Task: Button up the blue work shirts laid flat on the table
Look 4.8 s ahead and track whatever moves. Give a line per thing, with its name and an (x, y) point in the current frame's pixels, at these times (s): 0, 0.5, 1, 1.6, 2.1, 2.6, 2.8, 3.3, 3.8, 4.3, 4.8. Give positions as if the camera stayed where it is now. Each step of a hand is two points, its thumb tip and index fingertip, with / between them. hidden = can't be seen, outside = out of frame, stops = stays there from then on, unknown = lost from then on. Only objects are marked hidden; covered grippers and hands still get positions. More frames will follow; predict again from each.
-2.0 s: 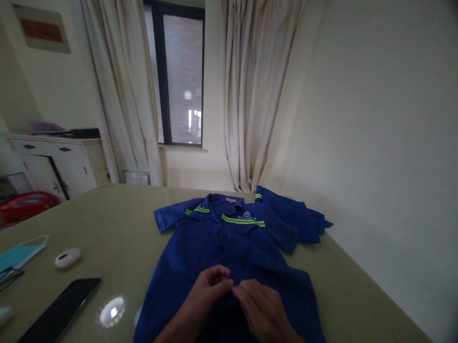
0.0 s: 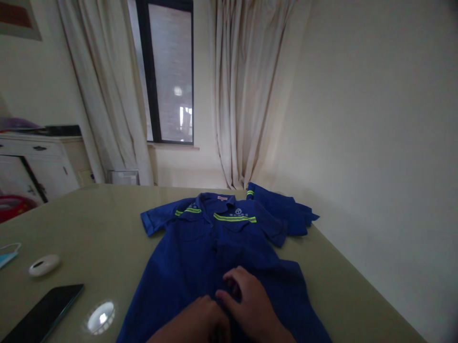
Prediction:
blue work shirt with neon stripes: (217, 253) (216, 255) (218, 255) (218, 255) (217, 255) (218, 253) (218, 253) (217, 254) (215, 255) (213, 262) (217, 261)
left hand: outside (217, 294)/(227, 287) (216, 288)/(224, 293) (220, 287)/(226, 286) (215, 287)/(220, 286) (225, 278)/(222, 280) (224, 277)/(216, 273) (220, 281)/(230, 280) (211, 280)/(218, 262) (200, 272)/(206, 270) (212, 259)/(216, 261)
right hand: (220, 292)/(222, 282) (236, 279)/(227, 271) (232, 294)/(224, 286) (231, 286)/(226, 287) (227, 289)/(219, 289) (230, 285)/(224, 288) (228, 282)/(224, 287) (224, 273)/(226, 282) (217, 275)/(211, 265) (216, 281)/(222, 265) (226, 253)/(225, 262)

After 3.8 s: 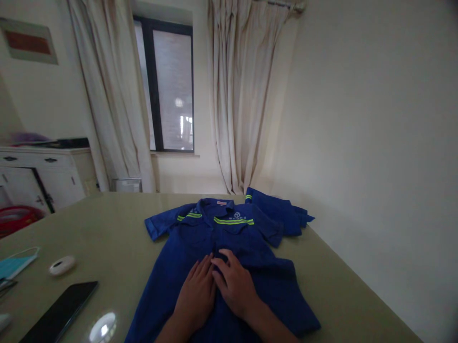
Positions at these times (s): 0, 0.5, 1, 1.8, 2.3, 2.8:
left hand: (212, 278)/(218, 261) (201, 270)/(207, 269) (212, 258)/(216, 260) (211, 262)/(217, 257) (210, 262)/(217, 267) (214, 261)/(217, 262)
right hand: (217, 271)/(212, 263) (216, 279)/(222, 265) (225, 251)/(224, 260) (221, 259)/(216, 257) (221, 256)/(218, 265) (220, 264)/(216, 265)

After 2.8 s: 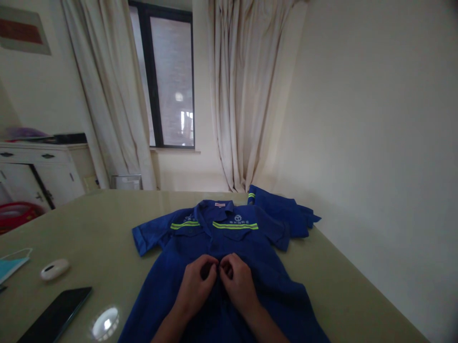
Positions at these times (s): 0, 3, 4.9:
blue work shirt with neon stripes: (218, 265) (217, 292) (216, 273)
left hand: (216, 266)/(220, 266) (207, 337)/(206, 310) unknown
right hand: (222, 268)/(219, 269) outside/(257, 326) (212, 255)/(218, 248)

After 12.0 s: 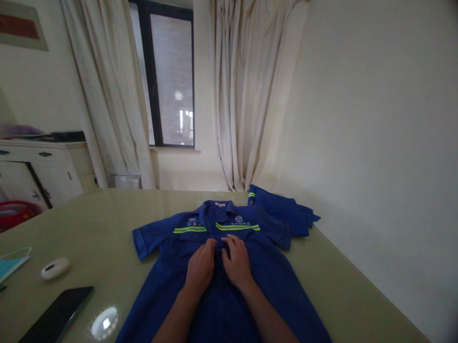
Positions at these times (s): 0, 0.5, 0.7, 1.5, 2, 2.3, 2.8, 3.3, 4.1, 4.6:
blue work shirt with neon stripes: (218, 270) (215, 285) (217, 306) (219, 294) (218, 295) (218, 295) (218, 295) (218, 295) (223, 304) (217, 313)
left hand: (213, 249)/(217, 248) (205, 273)/(210, 273) (203, 283)/(207, 283) (213, 255)/(217, 250) (214, 255)/(218, 257) (214, 255)/(219, 258) (214, 252)/(218, 254) (214, 252)/(215, 247) (212, 262)/(208, 246) (209, 271)/(207, 251)
right hand: (225, 250)/(221, 243) (222, 278)/(217, 261) (219, 266)/(220, 272) (221, 247)/(218, 248) (221, 254)/(217, 253) (221, 253)/(217, 253) (220, 250)/(215, 251) (221, 250)/(219, 251) (244, 261)/(245, 247) (257, 322)/(254, 292)

